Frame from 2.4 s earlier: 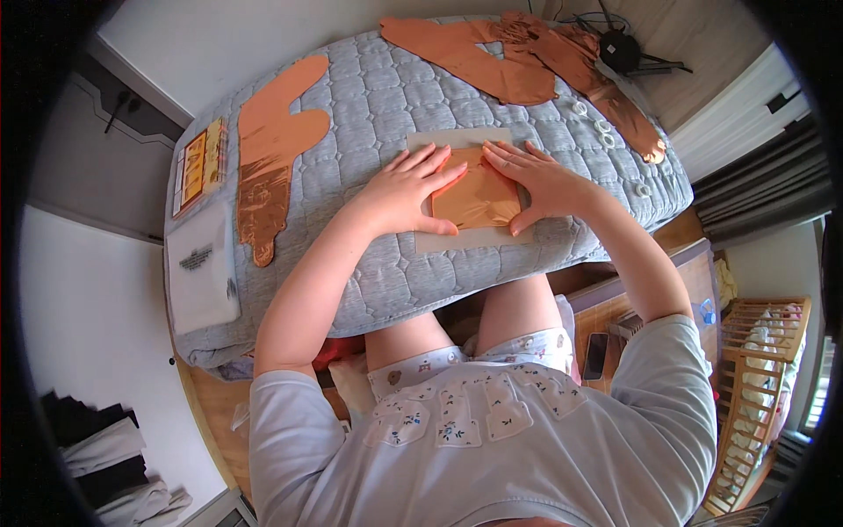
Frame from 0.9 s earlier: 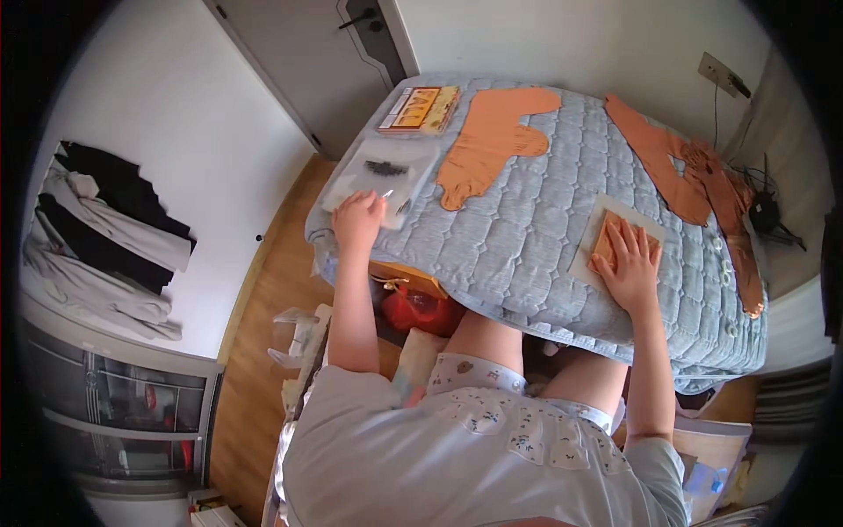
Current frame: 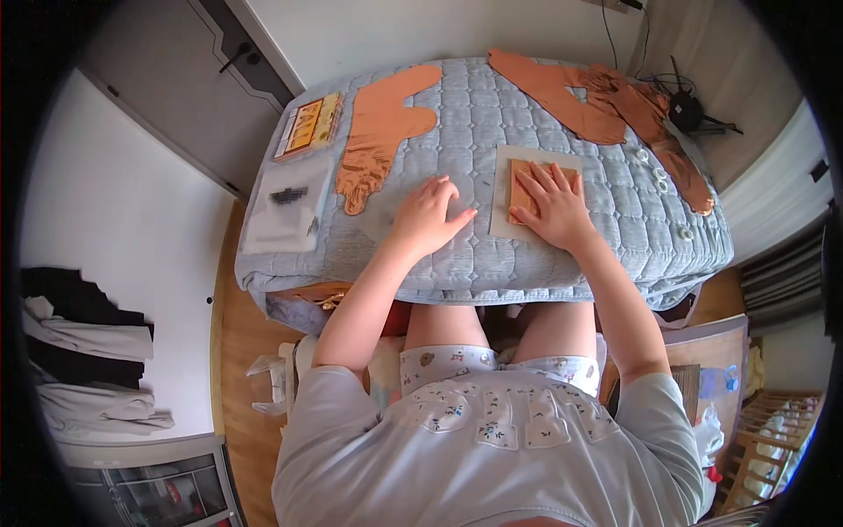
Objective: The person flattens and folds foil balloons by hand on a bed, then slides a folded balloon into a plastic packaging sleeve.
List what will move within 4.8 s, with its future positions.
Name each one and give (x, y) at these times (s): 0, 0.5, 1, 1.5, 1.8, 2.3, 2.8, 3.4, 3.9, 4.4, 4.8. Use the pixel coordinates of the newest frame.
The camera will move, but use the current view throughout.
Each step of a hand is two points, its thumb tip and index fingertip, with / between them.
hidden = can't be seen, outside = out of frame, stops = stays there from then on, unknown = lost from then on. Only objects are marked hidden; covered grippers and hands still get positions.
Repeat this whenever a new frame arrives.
folded copper foil balloon on backing card: (540, 195) (542, 180) (542, 180) (542, 180) (544, 184) (547, 196) (547, 196) (547, 199) (536, 195) (521, 195) (508, 194)
clear plastic packaging sleeve: (402, 211) (420, 218) (431, 218) (430, 224) (444, 211) (449, 202) (457, 208) (459, 199) (461, 199) (465, 196) (485, 197)
left hand: (469, 211)/(449, 199) (480, 202)/(443, 172) (489, 193)/(458, 167) (473, 197)/(458, 174) (486, 180)/(467, 159) (489, 173)/(475, 154) (504, 183)/(478, 159) (505, 178)/(487, 154) (508, 179)/(488, 153) (511, 185)/(491, 150) (513, 183)/(492, 157)
right hand: (516, 210)/(523, 172) (516, 189)/(532, 157) unknown

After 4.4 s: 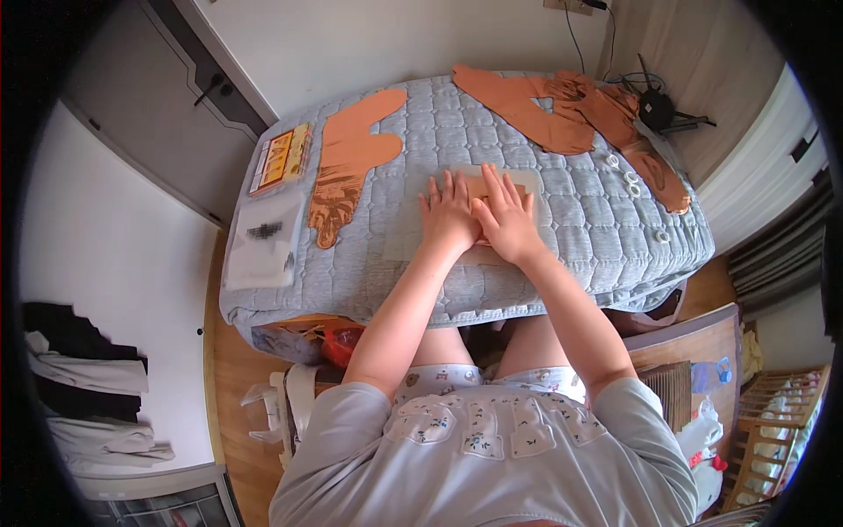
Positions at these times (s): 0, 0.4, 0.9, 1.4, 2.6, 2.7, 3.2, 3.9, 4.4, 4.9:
folded copper foil balloon on backing card: (490, 215) (477, 215) (442, 218) (449, 214) (498, 214) stops
clear plastic packaging sleeve: (435, 220) (454, 220) (443, 222) (451, 217) (496, 214) stops
left hand: (480, 205)/(458, 172) (482, 203)/(460, 178) (483, 198)/(461, 175) (502, 221)/(490, 190) (508, 218)/(514, 180) (508, 227)/(516, 187) (509, 225)/(518, 189) (510, 230)/(508, 181) (512, 233)/(508, 180) unknown
right hand: (472, 205)/(485, 168) (496, 217)/(503, 188) (492, 238)/(488, 214) (516, 246)/(514, 224) (635, 181)/(635, 176) (607, 222)/(603, 214) (578, 238)/(581, 232) (554, 233)/(558, 230) (537, 254)/(538, 241) (503, 274)/(504, 266)

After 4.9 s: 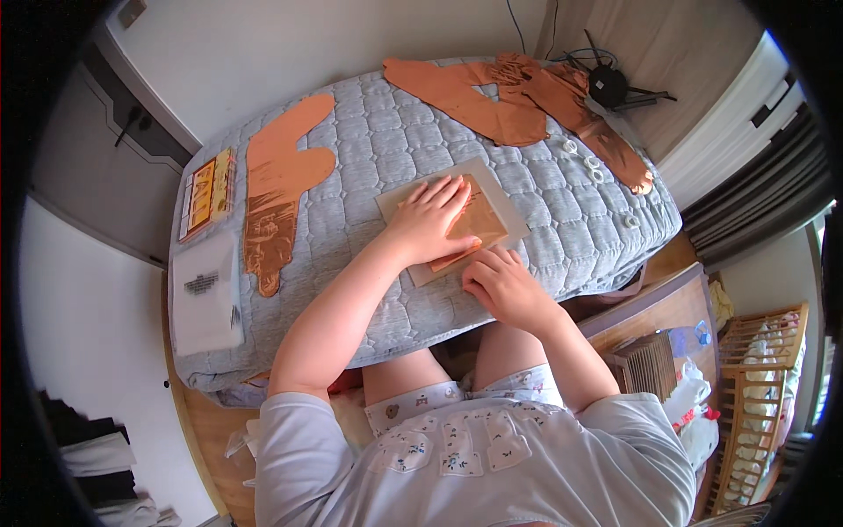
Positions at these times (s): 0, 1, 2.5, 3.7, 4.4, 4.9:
folded copper foil balloon on backing card: (453, 221) (484, 301) (458, 308) (504, 319) (609, 391) (682, 367)
clear plastic packaging sleeve: (453, 221) (484, 301) (458, 305) (505, 316) (609, 391) (682, 367)
right hand: (470, 289)/(470, 281) (520, 305)/(517, 285) (516, 298)/(525, 304) (507, 360)/(504, 369) (588, 386)/(620, 345) (693, 367)/(694, 364)

